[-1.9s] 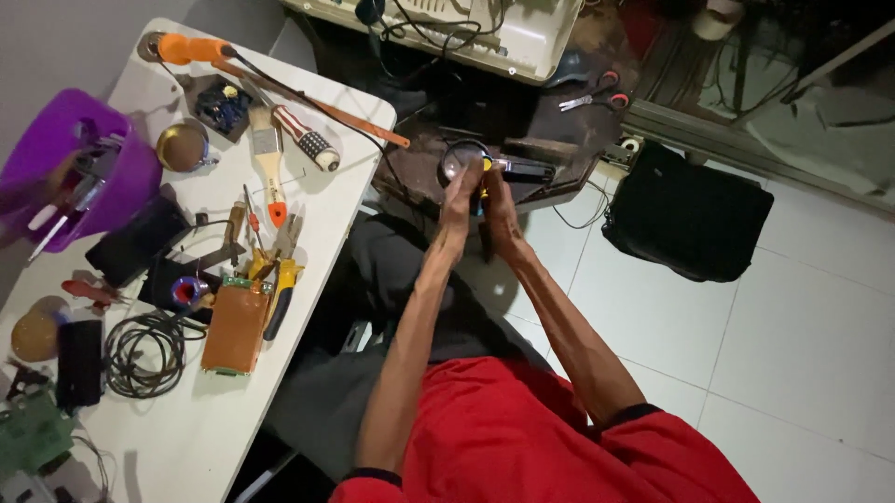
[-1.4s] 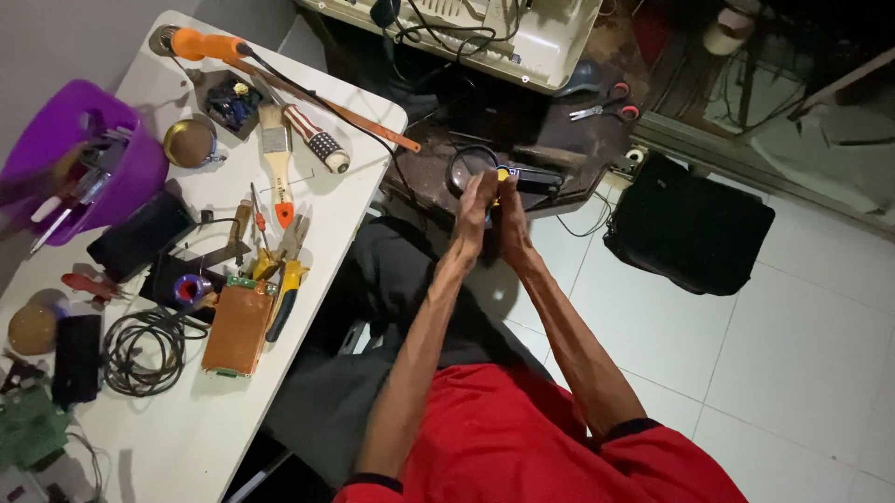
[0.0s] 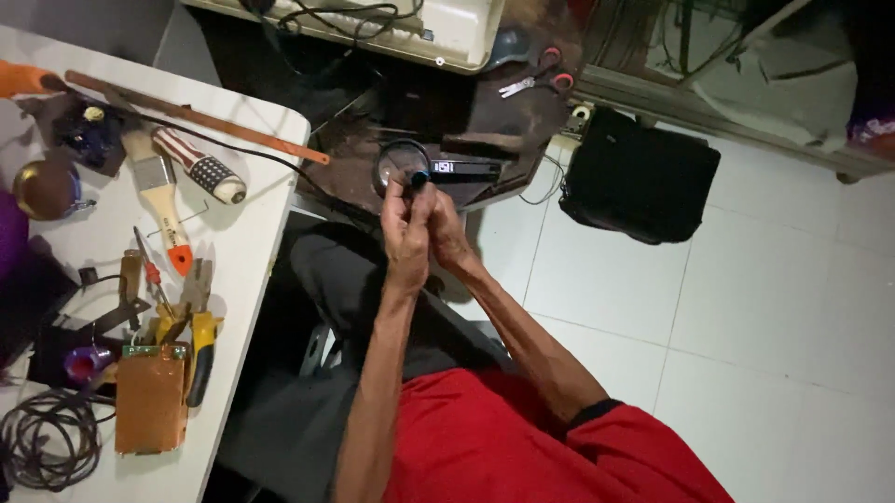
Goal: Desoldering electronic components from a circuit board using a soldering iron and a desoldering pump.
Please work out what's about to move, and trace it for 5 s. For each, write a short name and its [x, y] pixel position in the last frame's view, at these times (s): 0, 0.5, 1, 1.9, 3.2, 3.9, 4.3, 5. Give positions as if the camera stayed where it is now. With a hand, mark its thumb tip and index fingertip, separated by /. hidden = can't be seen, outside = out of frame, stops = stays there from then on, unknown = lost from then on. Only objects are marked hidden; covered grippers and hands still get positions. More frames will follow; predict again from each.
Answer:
blue desoldering pump: [418, 184] [395, 178] [411, 176] [423, 190] [409, 191] [394, 207] [398, 203] [394, 190]
left hand: [432, 182]/[426, 168] [409, 184]/[415, 176] [416, 174]/[416, 164] [420, 181]/[422, 163] [412, 208]/[416, 169] [385, 214]/[410, 188] [385, 212]/[409, 199] [395, 197]/[410, 197]
right hand: [433, 186]/[403, 196] [417, 189]/[390, 192] [423, 192]/[399, 198] [430, 158]/[398, 146] [404, 202]/[395, 218] [398, 211]/[387, 207] [407, 208]/[386, 195] [397, 206]/[388, 219]

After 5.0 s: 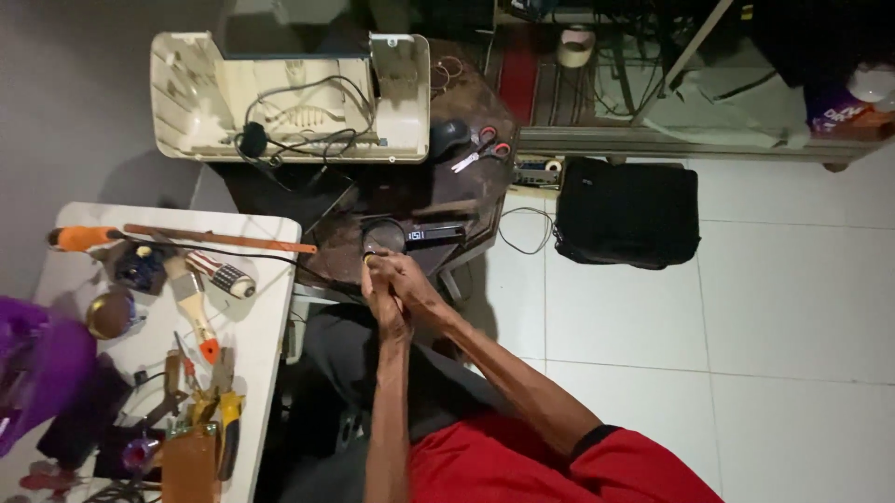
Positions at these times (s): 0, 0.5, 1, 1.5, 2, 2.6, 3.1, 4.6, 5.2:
blue desoldering pump: [372, 263] [367, 263] [374, 275] [388, 264] [346, 297] [341, 304] [360, 295] [398, 257] [393, 264]
left hand: [371, 268]/[386, 265] [369, 264]/[385, 268] [395, 268]/[393, 258] [380, 253]/[381, 239] [309, 278]/[318, 269] [316, 284]/[312, 269] [334, 284]/[325, 263] [381, 256]/[383, 242] [380, 259]/[380, 243]
right hand: [377, 275]/[372, 287] [371, 276]/[362, 279] [378, 268]/[369, 273] [383, 242]/[366, 244] [350, 298]/[338, 290] [354, 281]/[342, 318] [363, 270]/[367, 309] [407, 235]/[386, 241] [397, 237]/[384, 261]

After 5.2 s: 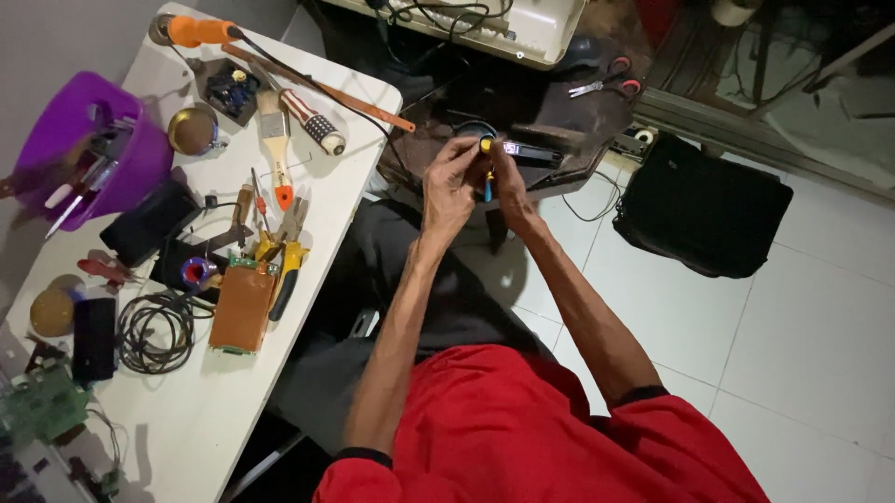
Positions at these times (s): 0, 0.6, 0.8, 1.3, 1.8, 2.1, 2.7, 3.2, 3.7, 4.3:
blue desoldering pump: [488, 170] [486, 170] [477, 158] [480, 158] [482, 161] [483, 157] [481, 149] [482, 152] [483, 151] [493, 161]
left hand: [485, 157]/[492, 139] [471, 164]/[467, 139] [486, 167]/[479, 141] [487, 163]/[482, 143] [486, 160]/[484, 149] [487, 158]/[484, 152] [491, 150]/[483, 138] [494, 151]/[484, 140] [497, 150]/[480, 133] [495, 171]/[487, 144]
right hand: [497, 144]/[471, 168] [484, 141]/[471, 166] [480, 160]/[476, 181] [476, 156]/[466, 150] [471, 166]/[469, 162] [468, 156]/[464, 150] [465, 151]/[461, 142] [469, 142]/[464, 132] [473, 136]/[466, 124] [461, 155]/[446, 147]

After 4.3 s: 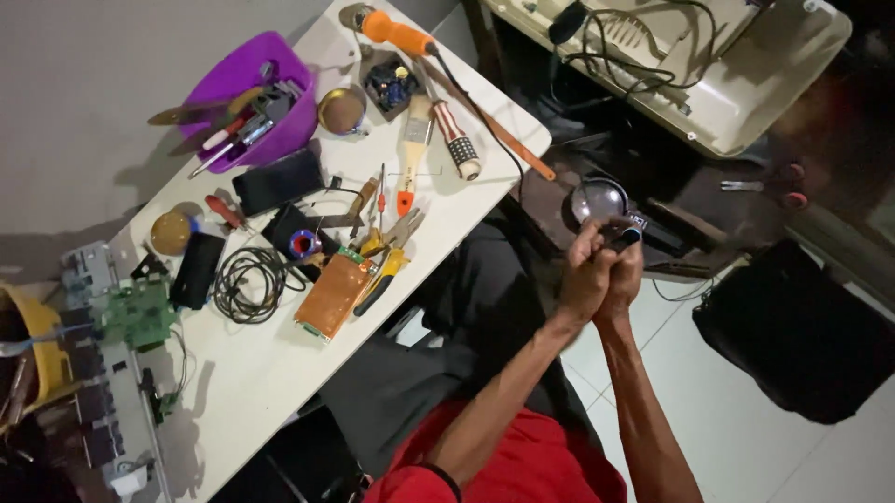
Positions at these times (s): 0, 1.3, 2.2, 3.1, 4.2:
blue desoldering pump: [624, 240] [555, 265] [251, 195] [202, 217] [205, 251]
orange-handled soldering iron: [378, 27] [378, 27] [378, 27] [462, 77] [649, 242]
left hand: [621, 249]/[620, 218] [566, 278]/[551, 255] [239, 197]/[259, 191] [191, 215]/[209, 195] [174, 224]/[210, 226]
right hand: [598, 228]/[579, 208] [559, 237]/[543, 200] [379, 101]/[385, 81] [446, 97]/[465, 71] [602, 255]/[617, 257]

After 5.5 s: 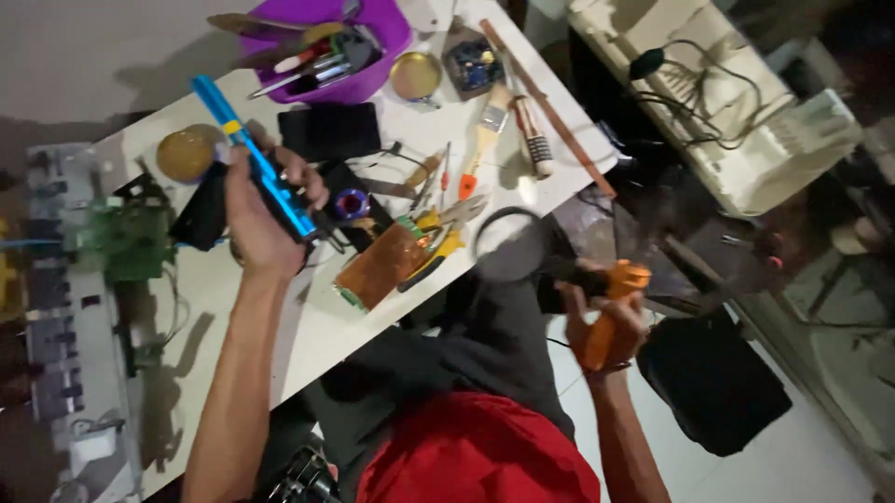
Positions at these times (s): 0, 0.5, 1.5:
orange-handled soldering iron: [626, 282] [557, 277] [562, 276]
black magnifying glass: [529, 253] [447, 271] [443, 269]
right hand: [562, 277]/[576, 296] [497, 285]/[521, 300] [493, 293]/[525, 308]

